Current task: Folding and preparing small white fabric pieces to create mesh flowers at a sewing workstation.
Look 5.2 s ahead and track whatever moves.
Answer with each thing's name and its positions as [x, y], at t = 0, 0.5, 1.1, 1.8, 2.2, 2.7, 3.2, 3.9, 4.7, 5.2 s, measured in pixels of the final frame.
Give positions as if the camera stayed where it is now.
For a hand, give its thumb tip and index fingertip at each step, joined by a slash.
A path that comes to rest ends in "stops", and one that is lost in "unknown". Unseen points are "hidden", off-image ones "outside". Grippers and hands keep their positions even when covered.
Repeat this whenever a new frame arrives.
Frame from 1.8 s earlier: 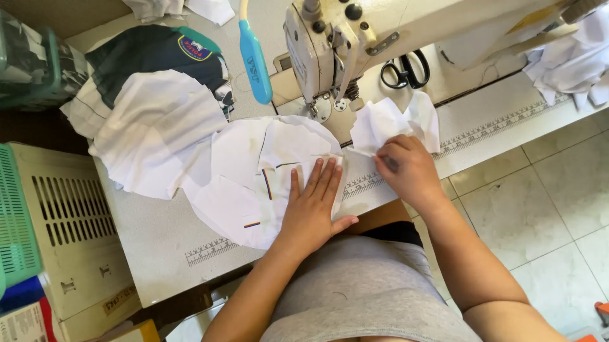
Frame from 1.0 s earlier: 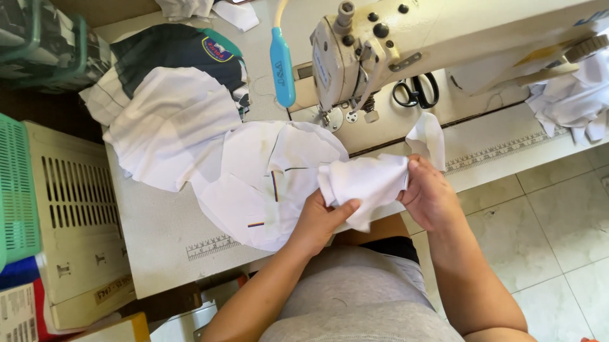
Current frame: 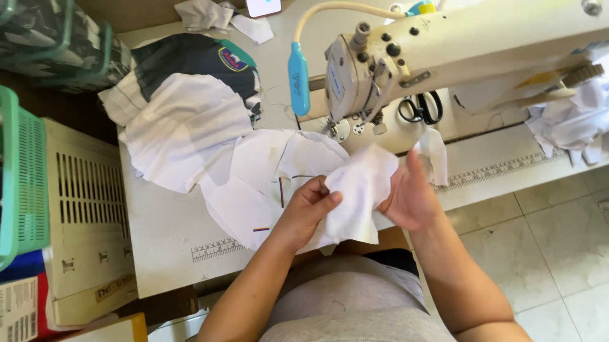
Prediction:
white fabric scrap: [360, 193] [319, 191] [304, 210] [312, 161] [304, 158] [288, 156] [293, 155] stops
left hand: [341, 197]/[336, 195] [287, 204]/[284, 183] [269, 207]/[270, 199] [285, 136]/[288, 131] [274, 136]/[274, 129] [247, 150]/[252, 131] [267, 155]/[256, 151] [262, 146]/[258, 131] [258, 142]/[258, 128] [255, 143]/[260, 131]
right hand: [410, 150]/[362, 160] [352, 191]/[358, 165] [336, 208]/[338, 203] [340, 163]/[349, 164] [334, 151]/[342, 150] [329, 146]/[334, 147] [326, 146]/[331, 147] [326, 141]/[331, 144] [330, 141]/[334, 136] [328, 140]/[329, 139]

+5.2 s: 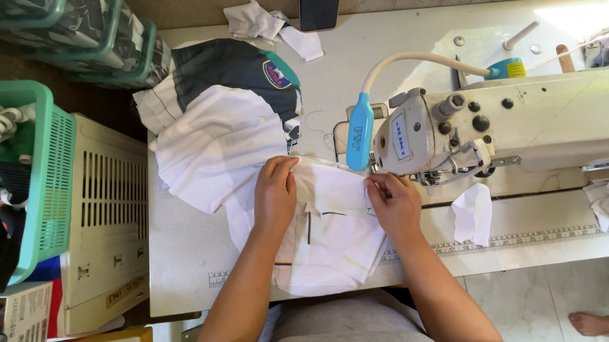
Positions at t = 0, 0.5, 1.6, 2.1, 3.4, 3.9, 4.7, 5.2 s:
white fabric scrap: [330, 189] [335, 192] [337, 211] [335, 215] [336, 215] [346, 217] stops
small white fabric scrap: [472, 215] [472, 215] [472, 215] [472, 215] [472, 215] [469, 212] [409, 248] [382, 273]
left hand: [290, 173]/[297, 161] [292, 175]/[297, 163] [294, 179]/[297, 169] [293, 183]/[299, 173] [296, 183]/[303, 174] [344, 218]/[350, 195] [418, 292]/[406, 221] [366, 237]/[387, 246]
right hand: [369, 181]/[371, 181] [369, 181]/[371, 182] [368, 182]/[375, 185] [367, 186]/[370, 186] [372, 195]/[374, 194] [483, 208]/[487, 210] [437, 240]/[430, 234] [424, 239]/[419, 232]

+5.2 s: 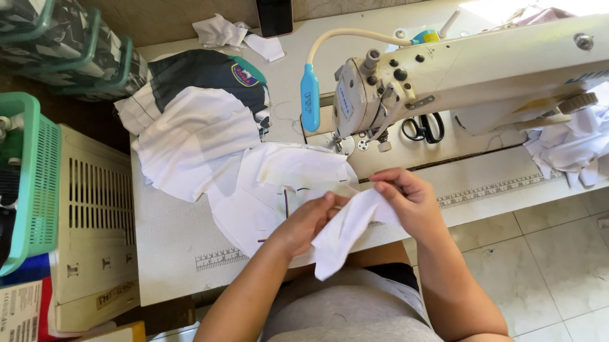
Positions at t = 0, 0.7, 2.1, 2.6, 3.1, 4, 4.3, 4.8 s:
small white fabric scrap: [350, 226] [335, 212] [288, 224] [290, 227] [320, 220] stops
large white fabric scrap: hidden hidden hidden hidden hidden [591, 124] [551, 169] [388, 227]
left hand: [331, 194]/[352, 203] [335, 227]/[327, 208] [286, 253]/[290, 250] [286, 260]/[289, 259] [323, 231]/[318, 206] [342, 231]/[326, 190] [343, 231]/[327, 189] [349, 210]/[350, 211]
right hand: [377, 184]/[373, 180] [361, 233]/[365, 199] [322, 241]/[321, 240] [324, 249]/[322, 246] [367, 211]/[365, 208] outside outside/[595, 164] [394, 219]/[387, 184]

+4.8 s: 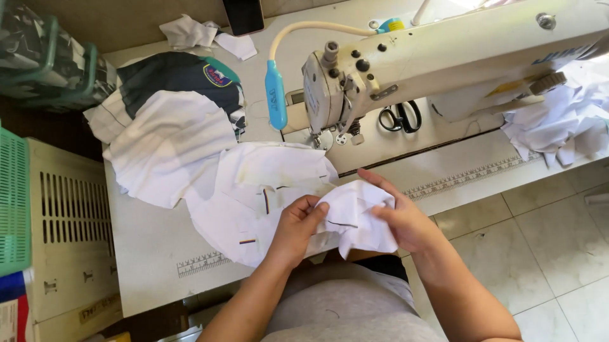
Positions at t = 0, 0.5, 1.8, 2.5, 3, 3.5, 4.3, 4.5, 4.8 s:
large white fabric scrap: [366, 219] [395, 200] [353, 222] [212, 207] [213, 210] [211, 215] [223, 201] stops
white fabric scrap with dark line: [343, 220] [381, 174] [441, 157] [441, 157] [441, 157] [441, 157] [441, 157] [441, 157] [436, 154]
left hand: [327, 204]/[328, 205] [357, 186]/[357, 183] [337, 220]/[346, 215] [184, 227]/[195, 220] [189, 243]/[198, 237] [189, 242]/[198, 237] [173, 246]/[191, 231] [194, 242]/[210, 237] [185, 237]/[206, 224]
right hand: [370, 210]/[364, 176] [414, 165]/[425, 148] [377, 200]/[373, 196] [269, 194]/[266, 200] [274, 225]/[263, 226] [265, 234]/[263, 235] [305, 212]/[293, 219] [372, 174]/[363, 176] [414, 176]/[416, 172]

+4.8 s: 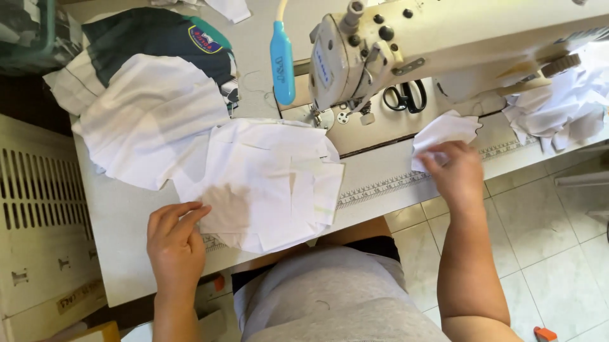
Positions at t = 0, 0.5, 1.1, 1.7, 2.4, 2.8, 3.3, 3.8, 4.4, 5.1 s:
large white fabric scrap: [247, 181] [247, 181] [247, 181] [247, 181] [247, 181] [247, 181] [247, 181] [247, 181] [246, 132] [254, 131]
white fabric scrap with dark line: [443, 135] [372, 207] [300, 216] [236, 198] [247, 207] [241, 207] [242, 212] [252, 212] [269, 195] [269, 195]
left hand: [185, 221]/[208, 207] [343, 230]/[335, 183] [271, 221]/[273, 214] [187, 204]/[192, 196] [242, 249]/[243, 248] [242, 256]/[241, 257] [245, 262]/[238, 258] [226, 212]/[230, 199] [260, 162]/[254, 157] [263, 159]/[259, 158]
right hand: [422, 157]/[425, 153] [407, 175]/[398, 181] [339, 171]/[330, 181] [293, 163]/[292, 159] [307, 199]/[306, 204] [308, 202]/[304, 206] [310, 207]/[302, 212] [313, 203]/[305, 204] [310, 197]/[312, 194] [311, 194]/[313, 192]

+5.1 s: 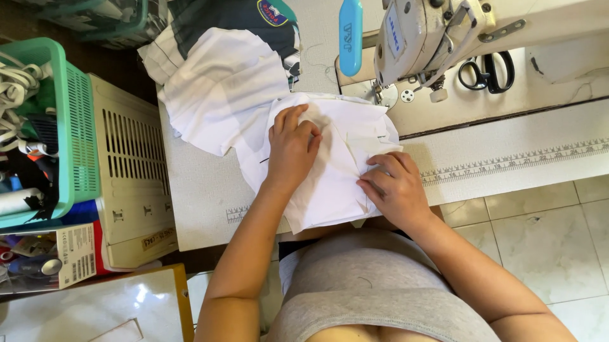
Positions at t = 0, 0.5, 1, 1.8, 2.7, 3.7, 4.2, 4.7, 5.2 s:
white fabric scrap: hidden hidden hidden outside [369, 152] [350, 169] [350, 169] [370, 178] [370, 178]
left hand: [318, 138]/[314, 136] [321, 128]/[316, 109] [359, 160]/[352, 118] [362, 169]/[354, 121] [348, 147]/[344, 148] [353, 217]/[362, 210] [366, 229]/[370, 218] [373, 182]/[374, 152] [389, 197]/[393, 152]
right hand: [363, 178]/[365, 176] [371, 170]/[373, 166] [604, 113]/[598, 112] outside [393, 149]/[389, 143] [397, 159]/[386, 163] [398, 160]/[384, 164] [448, 148]/[427, 144] outside

